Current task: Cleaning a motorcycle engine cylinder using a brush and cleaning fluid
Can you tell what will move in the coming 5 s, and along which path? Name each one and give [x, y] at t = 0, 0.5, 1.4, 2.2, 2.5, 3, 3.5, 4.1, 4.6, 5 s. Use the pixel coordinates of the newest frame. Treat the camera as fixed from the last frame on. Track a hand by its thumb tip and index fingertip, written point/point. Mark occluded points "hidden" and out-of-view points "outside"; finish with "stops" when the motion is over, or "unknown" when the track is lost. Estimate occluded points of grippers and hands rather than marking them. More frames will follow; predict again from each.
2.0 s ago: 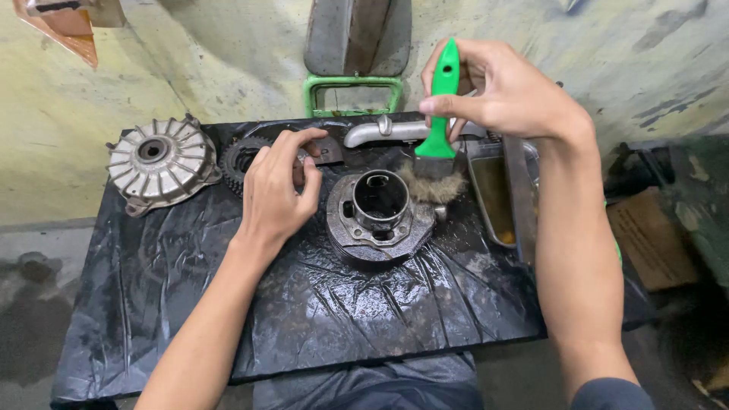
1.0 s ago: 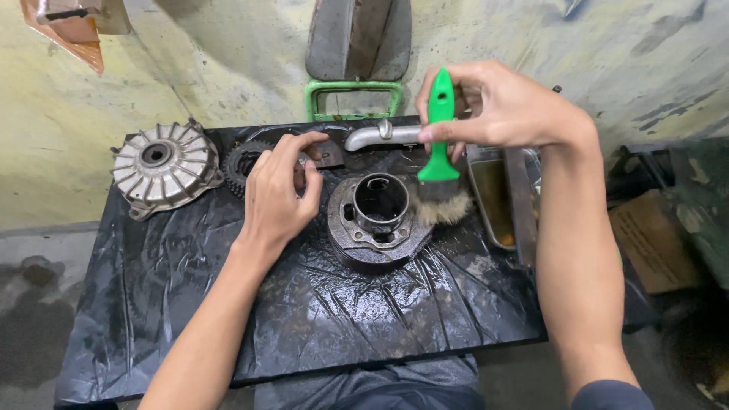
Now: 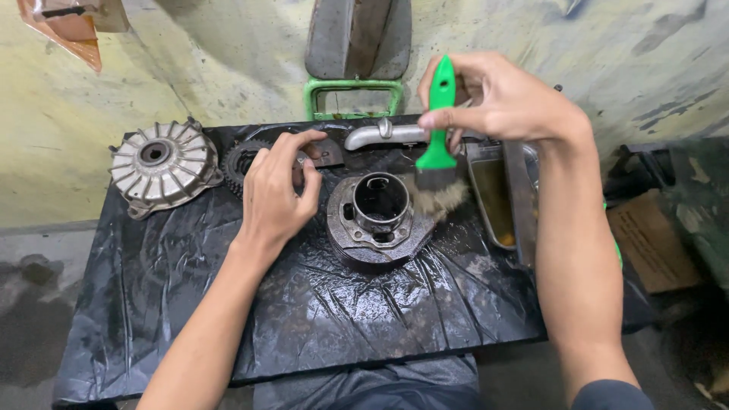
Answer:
green-handled paintbrush with frayed bristles: [439, 141] [447, 144] [446, 161] [448, 143] [452, 163] [437, 119] [434, 141] [434, 142] [449, 167] [438, 136]
left hand: [308, 164]/[322, 136] [307, 162]/[322, 139] [310, 169]/[329, 147] [316, 173]/[329, 170] [322, 175]/[324, 181] [352, 210]/[352, 162] [381, 225]/[364, 153] [378, 225]/[360, 169] [381, 224]/[364, 179] [382, 225]/[366, 180]
right hand: [421, 126]/[427, 108] [438, 127]/[434, 110] [435, 152]/[429, 137] [438, 136]/[434, 117] [440, 159]/[436, 143] [422, 110]/[439, 95] [421, 139]/[430, 124] [421, 138]/[425, 129] [441, 161]/[437, 150] [422, 127]/[426, 118]

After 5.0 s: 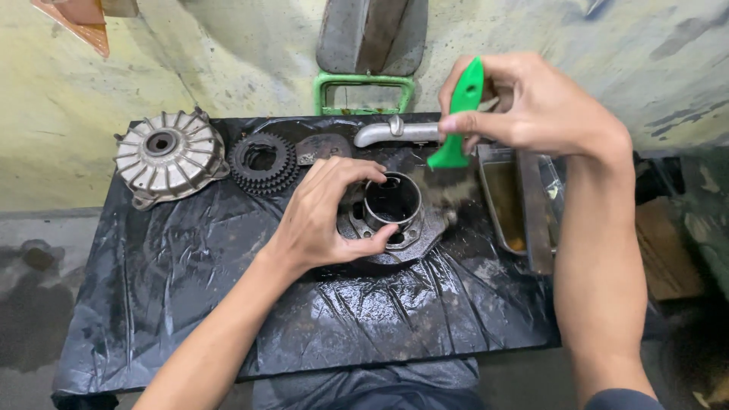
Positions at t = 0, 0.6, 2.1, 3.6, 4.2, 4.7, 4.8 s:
green-handled paintbrush with frayed bristles: [456, 137] [456, 121] [460, 156] [457, 145] [458, 142] [467, 154] [463, 143]
right hand: [440, 127]/[444, 118] [444, 103]/[455, 89] [445, 147]/[442, 129] [444, 132]/[444, 120] [444, 130]/[447, 114] [456, 147]/[450, 130] [451, 135]/[453, 120]

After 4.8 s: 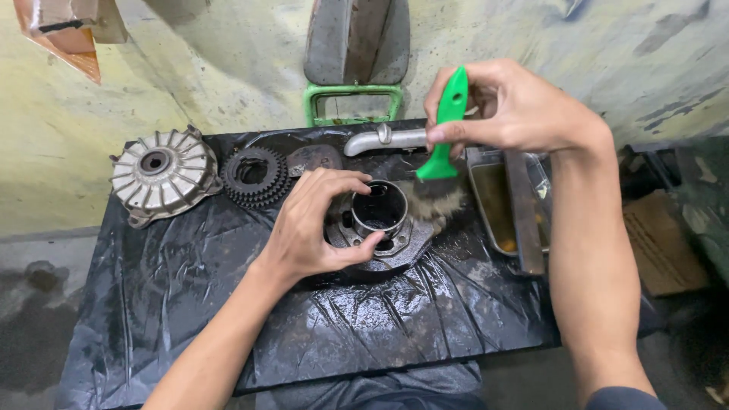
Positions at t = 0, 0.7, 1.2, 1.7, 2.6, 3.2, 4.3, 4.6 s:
green-handled paintbrush with frayed bristles: [443, 148] [439, 127] [443, 150] [446, 161] [445, 159] [440, 129] [450, 152] [446, 148]
right hand: [431, 141]/[432, 127] [423, 116]/[432, 101] [430, 144]/[432, 130] [434, 155]/[428, 140] [429, 141]/[430, 127] [427, 114]/[435, 97] [432, 139]/[435, 124] [426, 128]/[431, 119]

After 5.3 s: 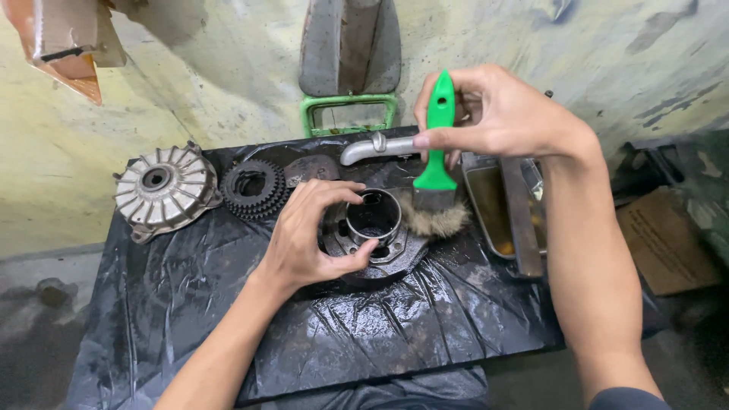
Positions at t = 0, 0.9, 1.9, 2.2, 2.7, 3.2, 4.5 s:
green-handled paintbrush with frayed bristles: [436, 157] [431, 141] [432, 151] [428, 142] [418, 119] [376, 149] [316, 211]
left hand: [375, 240]/[357, 201] [377, 240]/[357, 201] [378, 240]/[358, 202] [377, 241]/[357, 202] [347, 238]/[344, 195] [283, 211]/[305, 182] [260, 194]/[280, 168]
right hand: [413, 145]/[422, 132] [411, 130]/[416, 118] [413, 138]/[417, 126] [408, 126]/[416, 112] [401, 108]/[414, 95] [373, 142]/[372, 130] [323, 226]/[326, 233]

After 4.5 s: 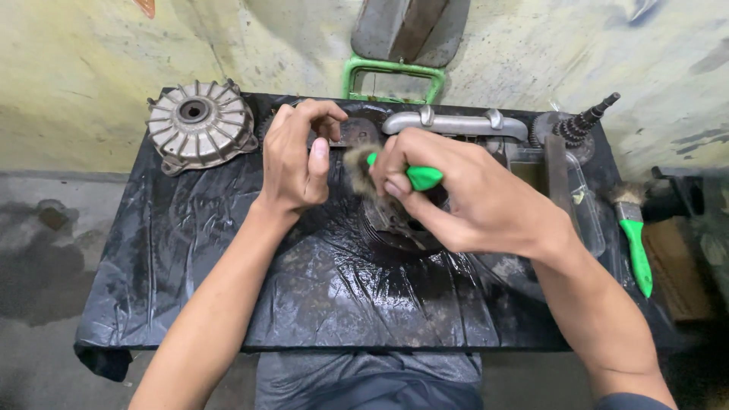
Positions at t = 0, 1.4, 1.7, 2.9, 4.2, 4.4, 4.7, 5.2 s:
green-handled paintbrush with frayed bristles: [390, 166] [478, 184] [444, 276] [455, 299] [540, 256] [534, 256] [555, 252] [534, 231]
left hand: [324, 140]/[341, 119] [324, 143]/[343, 121] [332, 145]/[349, 125] [338, 147]/[353, 128] [340, 151]/[353, 129] [340, 151]/[353, 131] [341, 152]/[356, 131] [342, 151]/[359, 129]
right hand: [393, 183]/[396, 190] [493, 189]/[489, 170] [454, 289]/[460, 285] [463, 326]/[470, 331] [575, 255]/[581, 263] [564, 252]/[568, 257] [599, 263]/[603, 268] [558, 243]/[561, 251]

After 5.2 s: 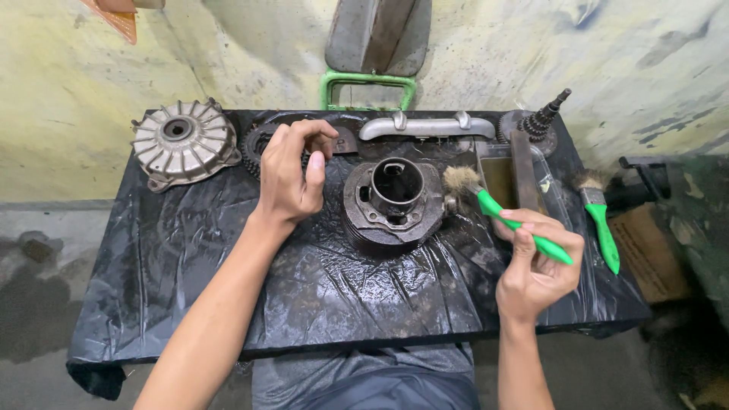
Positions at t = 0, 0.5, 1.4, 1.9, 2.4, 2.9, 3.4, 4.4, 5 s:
green-handled paintbrush with frayed bristles: [501, 214] [509, 240] [492, 214] [517, 239] [514, 240] [509, 208] [512, 235] [519, 237] [485, 260]
right hand: [523, 223]/[527, 230] [549, 224]/[552, 229] [516, 214]/[519, 216] [569, 235]/[573, 242] [555, 228]/[558, 232] [549, 199]/[552, 200] [567, 227]/[572, 231] [566, 243]/[575, 247] [510, 291]/[507, 286]

